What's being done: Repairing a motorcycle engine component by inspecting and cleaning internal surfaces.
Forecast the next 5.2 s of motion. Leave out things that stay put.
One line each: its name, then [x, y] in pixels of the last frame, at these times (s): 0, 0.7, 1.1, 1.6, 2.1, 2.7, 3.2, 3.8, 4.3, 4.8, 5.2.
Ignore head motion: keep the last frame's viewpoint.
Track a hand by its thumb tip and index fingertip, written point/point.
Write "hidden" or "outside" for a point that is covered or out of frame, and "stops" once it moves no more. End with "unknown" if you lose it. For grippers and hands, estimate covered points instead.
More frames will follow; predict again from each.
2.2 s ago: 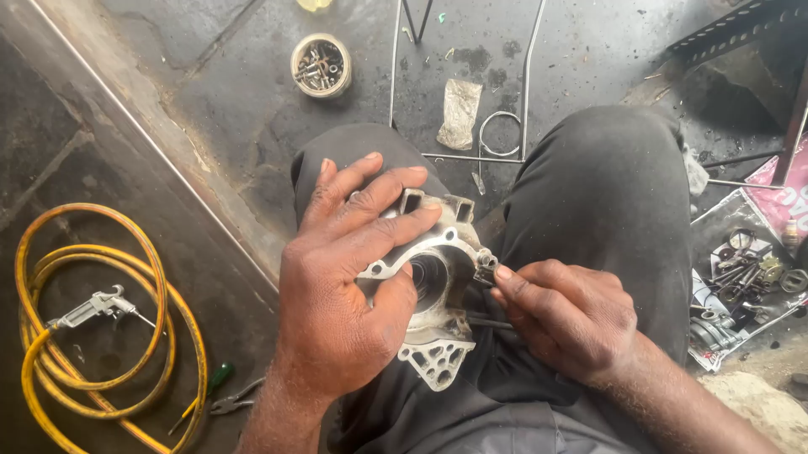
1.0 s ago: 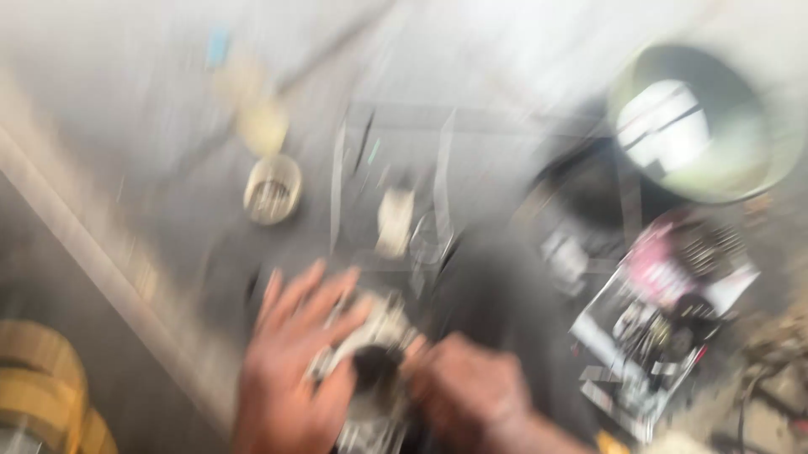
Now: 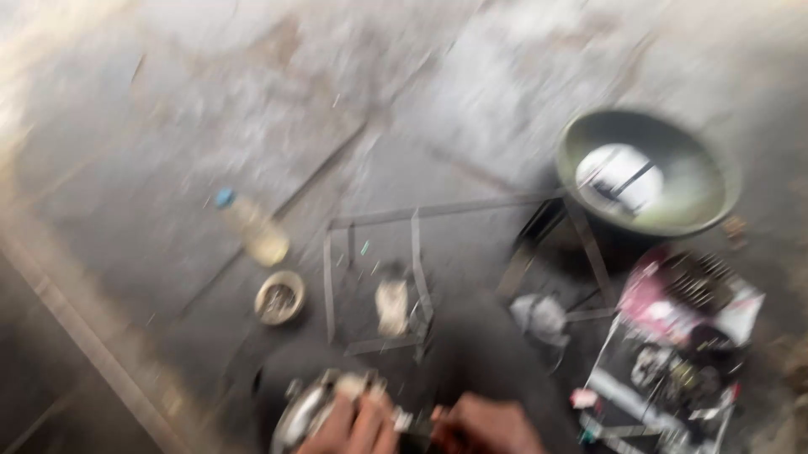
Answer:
silver engine crankcase half: hidden [350, 440] [346, 438] [333, 435] [335, 446] outside [351, 440] [359, 441] [319, 447] [322, 444] [327, 433]
small dark scraper blade: hidden [411, 420] [406, 414] [416, 414] [420, 428] [424, 420] [420, 416] [430, 418] [402, 416] [409, 412] [442, 350]
right hand: [438, 427]/[442, 417] [422, 434]/[425, 424] [443, 418]/[414, 392] [459, 437]/[422, 398] [426, 435]/[424, 453] [440, 431]/[439, 412] [446, 437]/[428, 412] [444, 427]/[434, 423] [407, 424]/[407, 427] [421, 415]/[410, 415] [457, 371]/[446, 359]

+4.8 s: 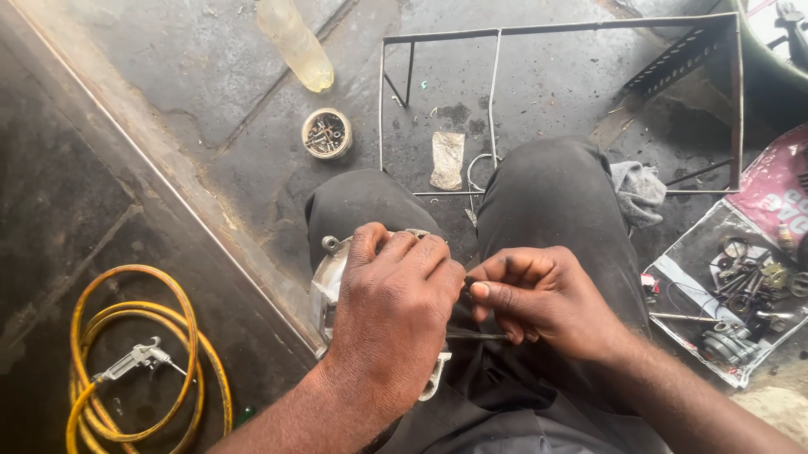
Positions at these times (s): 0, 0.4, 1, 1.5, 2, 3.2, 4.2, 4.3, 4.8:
silver engine crankcase half: [379, 305] [391, 295] [386, 298] [395, 298] [391, 307] [367, 311] [363, 277] [359, 279] [353, 274]
small dark scraper blade: [468, 285] [520, 222] [515, 250] [500, 266] [469, 288] [454, 283] [445, 237] [433, 230] [413, 230]
left hand: [449, 293]/[454, 283] [475, 264]/[476, 251] [464, 304]/[454, 292] [346, 200]/[370, 125] [383, 292]/[386, 265] [366, 317]/[323, 270] [340, 235]/[351, 203] [337, 234]/[353, 202] [317, 233]/[346, 199]
right hand: [482, 289]/[469, 288] [538, 247]/[524, 233] [533, 259]/[519, 250] [523, 279]/[507, 258] [477, 299]/[474, 282] [473, 286]/[464, 274] [455, 245]/[450, 226] [452, 243]/[443, 222] [423, 245]/[409, 224]

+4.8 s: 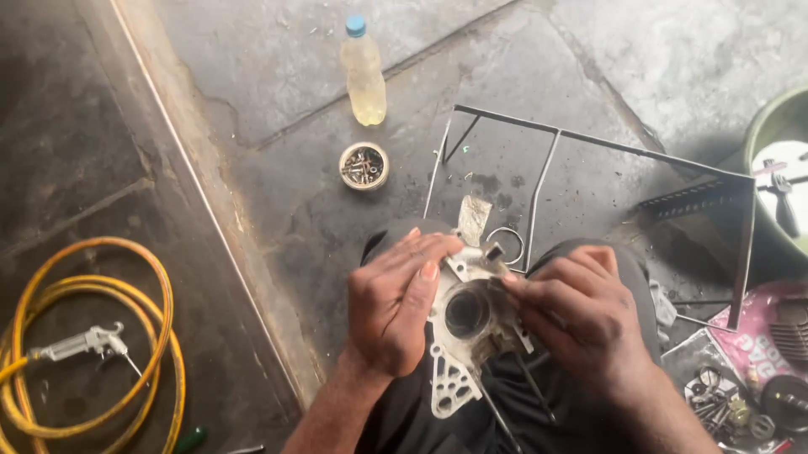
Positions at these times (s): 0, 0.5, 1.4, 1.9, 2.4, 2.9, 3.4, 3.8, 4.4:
silver engine crankcase half: [463, 311] [481, 310] [487, 311] [491, 307] [490, 307] [489, 305] [483, 306] [473, 347] [479, 349]
small dark scraper blade: [502, 280] [527, 291] [538, 337] [536, 334] [529, 329] [529, 328] [531, 329] [530, 367] [529, 360]
left hand: [428, 261]/[453, 235] [462, 269]/[470, 241] [471, 282]/[467, 242] [470, 284]/[467, 239] [470, 283]/[467, 239] [467, 282]/[465, 239] [464, 285]/[460, 243] [442, 340]/[430, 294] [448, 337]/[434, 293]
right hand: [507, 297]/[503, 274] [541, 319]/[543, 300] [546, 354]/[556, 346] [543, 351]/[550, 341] [534, 347]/[543, 339] [534, 348]/[543, 337] [535, 345]/[543, 337] [527, 370]/[541, 364] [542, 362]/[552, 358]

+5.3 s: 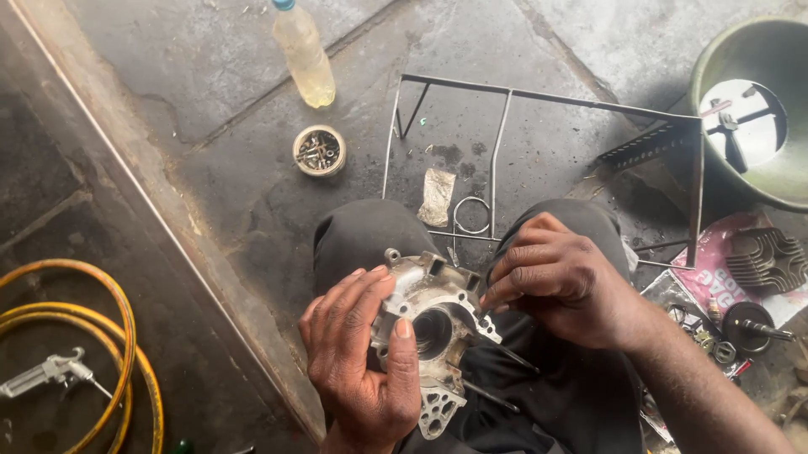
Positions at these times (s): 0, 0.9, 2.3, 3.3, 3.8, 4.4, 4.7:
silver engine crankcase half: [429, 332] [413, 326] [422, 320] [405, 314] [396, 311] [409, 328] [424, 312]
small dark scraper blade: [484, 310] [480, 309] hidden [473, 382] [465, 387] [514, 390] [501, 411]
left hand: [399, 324]/[385, 280] [394, 321]/[378, 279] [420, 300]/[410, 280] [410, 295]/[396, 281] [403, 291]/[392, 281] [473, 404]/[447, 398] [475, 398]/[446, 386]
right hand: [503, 310]/[487, 309] [515, 306]/[487, 300] [513, 419]/[487, 383] [485, 410]/[494, 398] [474, 408]/[486, 402] [538, 403]/[531, 393] [526, 421]/[517, 410]

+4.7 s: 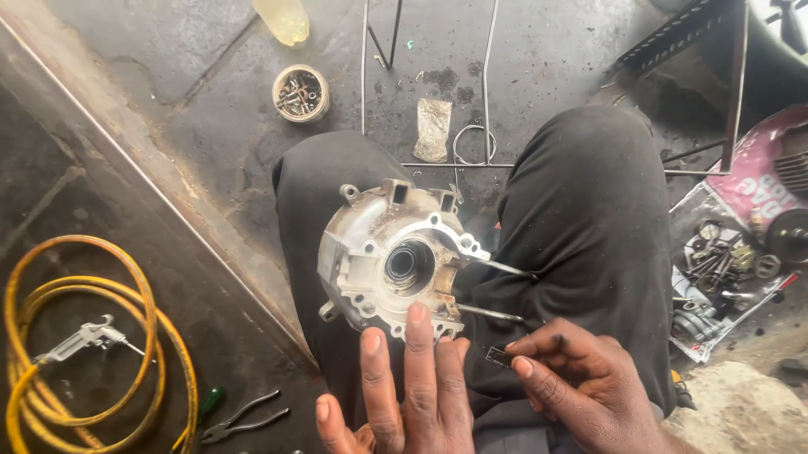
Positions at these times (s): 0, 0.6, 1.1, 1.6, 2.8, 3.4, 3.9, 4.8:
silver engine crankcase half: [399, 261] [399, 257] [400, 268] [391, 263] [398, 260] [403, 255] [410, 263] [381, 264]
small dark scraper blade: [500, 357] [503, 353] [463, 356] [459, 358] [511, 352] [493, 363] [490, 363] [465, 333]
left hand: [461, 345]/[430, 335] [461, 352]/[445, 357] [443, 382]/[406, 353] [430, 360]/[403, 346] [447, 362]/[438, 358] [442, 335]/[428, 335] [374, 359]/[370, 364] [432, 369]/[331, 276]
right hand: [525, 365]/[517, 354] [528, 364]/[516, 352] [484, 373]/[477, 349] [502, 397]/[488, 368] [542, 360]/[543, 359] [521, 379]/[514, 372] [518, 380]/[511, 372] [502, 375]/[490, 344]

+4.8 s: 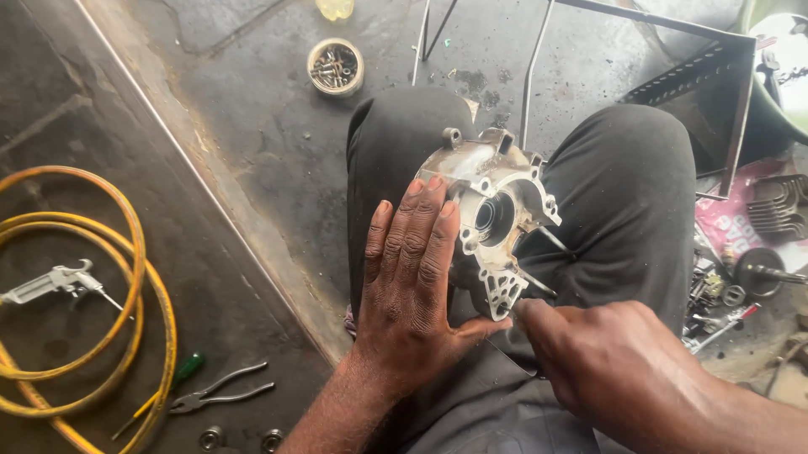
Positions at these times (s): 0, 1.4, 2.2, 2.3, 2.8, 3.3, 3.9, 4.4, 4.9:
silver engine crankcase half: [480, 214] [479, 204] [521, 212] [519, 213] [505, 210] [499, 207] [495, 213] [495, 213] [480, 214]
small dark scraper blade: [513, 310] [505, 310] [534, 297] [536, 307] [511, 312] [510, 320] [521, 357] [531, 281] hidden
left hand: [516, 326]/[447, 211] [502, 328]/[445, 200] [515, 260]/[474, 179] [526, 245]/[489, 167] [501, 182]/[498, 154] [494, 229]/[491, 189] [528, 363]/[528, 348] [465, 292]/[440, 253] [490, 307]/[466, 268]
right hand: [551, 353]/[537, 323] [515, 312]/[527, 342] [556, 328]/[547, 296] [555, 327]/[550, 296] [546, 362]/[527, 323] [526, 336]/[515, 323] [545, 371]/[529, 348] [577, 308]/[545, 267] [542, 310]/[543, 303]

